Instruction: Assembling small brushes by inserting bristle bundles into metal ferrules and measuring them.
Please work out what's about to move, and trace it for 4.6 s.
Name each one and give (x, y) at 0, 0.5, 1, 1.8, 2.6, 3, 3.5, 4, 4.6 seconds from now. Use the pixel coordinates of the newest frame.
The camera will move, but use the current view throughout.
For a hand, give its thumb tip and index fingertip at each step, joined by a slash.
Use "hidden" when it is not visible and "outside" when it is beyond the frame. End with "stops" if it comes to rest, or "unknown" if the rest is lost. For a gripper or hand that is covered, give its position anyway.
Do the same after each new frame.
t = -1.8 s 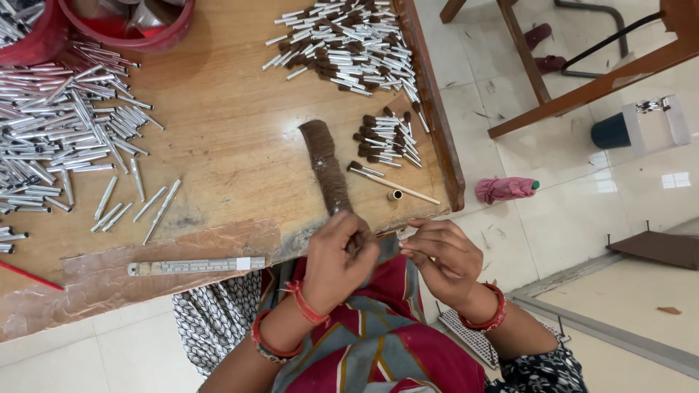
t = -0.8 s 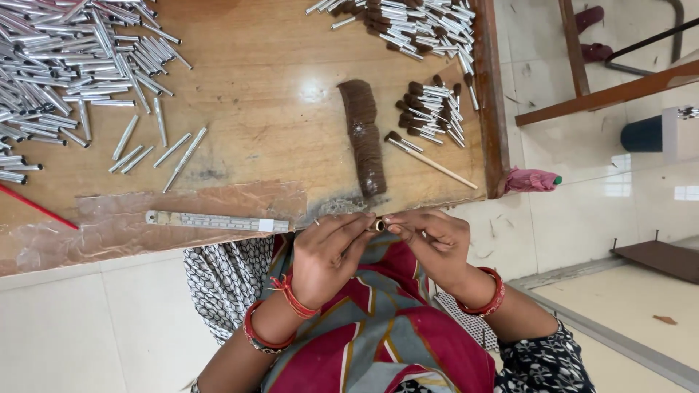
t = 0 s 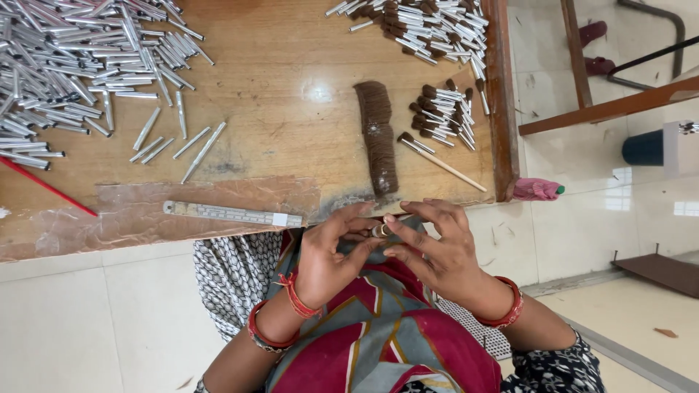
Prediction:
small brass cup mould: (382, 230) (378, 218) (379, 224) (372, 222) (371, 221) stops
silver metal ferrule: (192, 142) (192, 142) (201, 151) (219, 170) (259, 174) stops
brown bristle tuft: (370, 231) hidden hidden hidden hidden hidden hidden hidden (376, 252)
left hand: (374, 240)/(366, 202) (265, 190)/(256, 177) (240, 151)/(243, 139) (203, 168)/(187, 166) (372, 242)/(357, 218) (371, 228)/(360, 214) (360, 226)/(359, 210) (367, 229)/(361, 213) (369, 253)/(379, 253)
right hand: (390, 251)/(391, 218) (380, 223)/(377, 208) (381, 228)/(377, 213) (380, 226)/(374, 210) (377, 227)/(371, 208) (381, 230)/(370, 208) (372, 226)/(368, 202) (380, 216)/(376, 207) (391, 253)/(384, 246)

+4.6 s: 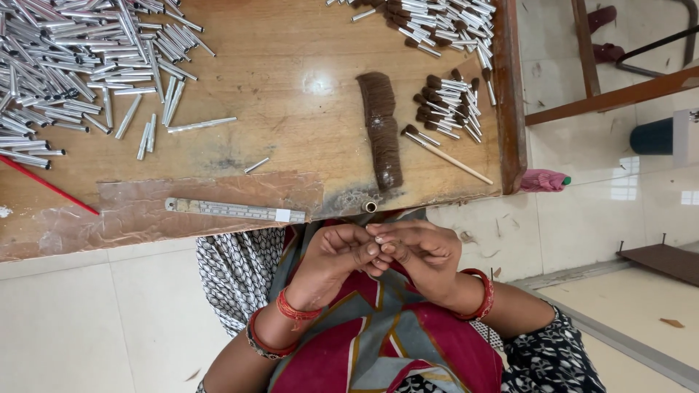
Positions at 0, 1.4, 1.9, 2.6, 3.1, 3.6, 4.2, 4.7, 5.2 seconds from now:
silver metal ferrule: (257, 165) (257, 170) (350, 224) (377, 254) (367, 240) stops
left hand: (370, 245)/(380, 245) (280, 189)/(279, 187) (344, 234)/(357, 217) (364, 244)/(363, 240) (356, 237)/(354, 232) (358, 243)/(353, 236) (362, 245)/(357, 236) (357, 244)/(352, 236) (362, 247)/(359, 238)
right hand: (392, 246)/(385, 239) (395, 250)/(387, 243) (393, 250)/(387, 241) (388, 255)/(389, 246) (386, 247)/(379, 234) (385, 259)/(376, 236) (387, 259)/(381, 238) (381, 267)/(389, 235) (376, 257)/(377, 236)

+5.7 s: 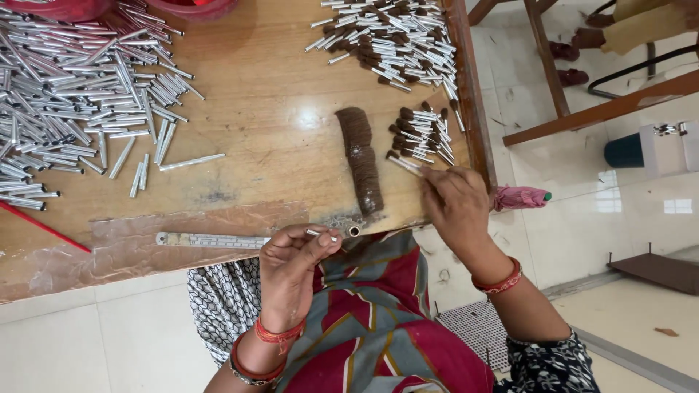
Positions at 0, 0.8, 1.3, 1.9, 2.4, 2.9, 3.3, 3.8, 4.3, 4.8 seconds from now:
silver metal ferrule: (321, 235) (325, 236) (330, 236) (351, 243) (354, 245) (344, 265) (316, 255) (306, 251) (334, 235) hidden
brown bristle tuft: (341, 242) hidden hidden hidden hidden hidden (305, 256) (296, 250) (323, 234) hidden
thin wooden-handled brush: (428, 177) (386, 249) (421, 191) (425, 184) stops
left hand: (324, 240)/(323, 231) (325, 242)/(318, 233) (330, 244)/(326, 231) (354, 256)/(349, 248) (357, 261)/(353, 251) (344, 285)/(344, 285) (274, 264)/(260, 245) (278, 267)/(269, 245) (289, 268)/(273, 249) (366, 199)/(372, 191)
right hand: (426, 186)/(427, 167) (391, 255)/(373, 244) (420, 195)/(415, 184) (356, 247)/(359, 239) (362, 246)/(363, 241) (354, 264)/(352, 257) (330, 263)/(315, 252) (321, 260)/(306, 250) (349, 244)/(336, 233) (409, 228)/(384, 216)

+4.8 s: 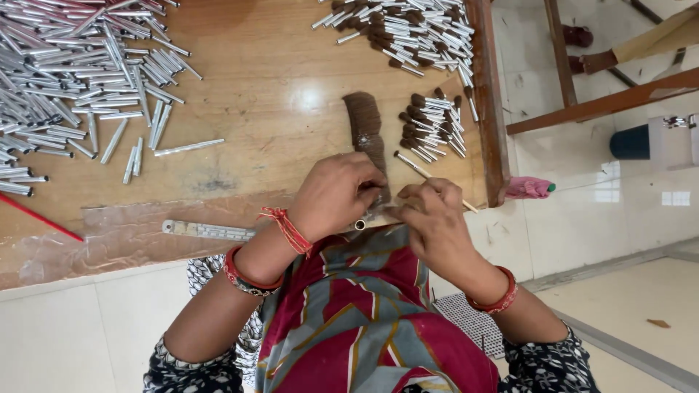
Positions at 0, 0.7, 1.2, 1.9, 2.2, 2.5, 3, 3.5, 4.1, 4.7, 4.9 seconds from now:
brown bristle tuft: hidden hidden hidden hidden (361, 243) (369, 257) (349, 254) (360, 220) (347, 232) (351, 225) (356, 224)
left hand: (372, 192)/(378, 183) (375, 198)/(372, 184) (376, 196)/(371, 183) (322, 221)/(308, 217) (366, 255)/(363, 235) (363, 253)/(361, 249) (351, 249)/(350, 247) (357, 233)/(361, 214) (352, 235)/(343, 197) (352, 240)/(343, 198) (357, 237)/(346, 214)
right hand: (414, 223)/(389, 211) (390, 215)/(386, 206) (397, 227)/(385, 218) (395, 233)/(383, 213) (389, 254)/(381, 237) (375, 265)/(374, 243) (381, 247)/(380, 239) (379, 227)/(375, 215) (371, 243)/(363, 222) (368, 228)/(366, 209) (369, 228)/(366, 209)

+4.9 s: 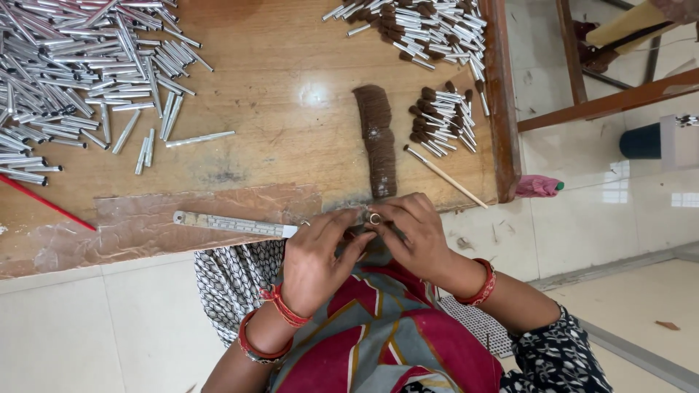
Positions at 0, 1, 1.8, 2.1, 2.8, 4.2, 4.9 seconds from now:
brown bristle tuft: (364, 222) hidden hidden (366, 233) (379, 252) (392, 244) (381, 245)
left hand: (365, 234)/(355, 211) (366, 228)/(360, 214) (362, 225)/(359, 214) (367, 245)/(359, 228) (368, 254)/(372, 254) (103, 156)/(103, 158) (276, 189)/(270, 158)
right hand: (376, 226)/(373, 207) (377, 226)/(368, 205) (370, 218)/(366, 208) (394, 227)/(388, 223) (397, 246)/(389, 237) (404, 245)/(397, 234) (396, 245)/(389, 240)

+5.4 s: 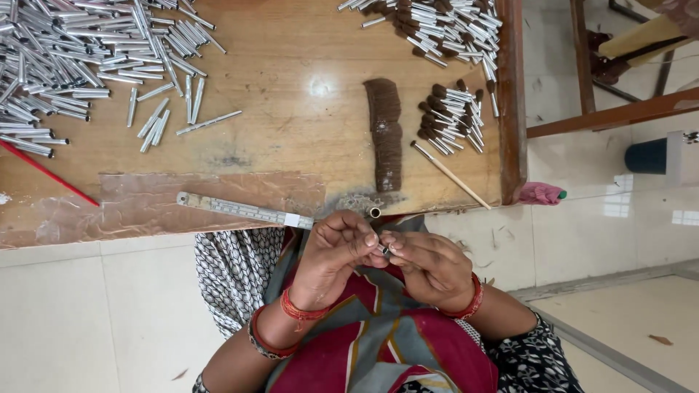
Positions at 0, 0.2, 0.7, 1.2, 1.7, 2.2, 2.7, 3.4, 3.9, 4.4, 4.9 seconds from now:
thin wooden-handled brush: (451, 175) (451, 175) (451, 175) (451, 175) (451, 175) (451, 175) (451, 175) (455, 177) (414, 235) (409, 234) (454, 172)
brown bristle tuft: (389, 252) (387, 252) (380, 240) (381, 243) (388, 244) (387, 246) (386, 239) hidden hidden hidden hidden
silver metal ferrule: (381, 249) (381, 249) (372, 238) (374, 240) (372, 238) (376, 243) (375, 237) (352, 216) (350, 206) (354, 210) (369, 219)
left hand: (367, 237)/(367, 231) (367, 239)/(365, 233) (360, 233)/(357, 227) (361, 238)/(357, 230) (359, 238)/(353, 229) (363, 240)/(361, 233) (362, 241)/(358, 233) (353, 221)/(352, 211) (348, 209)/(346, 200) (356, 218)/(348, 209) (371, 230)/(365, 219)
right hand: (395, 254)/(396, 245) (392, 255)/(395, 245) (388, 246)/(383, 233) (387, 247)/(381, 229) (393, 259)/(395, 222) (394, 251)/(389, 235) (378, 266)/(384, 232) (439, 187)/(445, 165) (408, 235)/(399, 223) (404, 236)/(398, 225) (405, 210)/(404, 196)

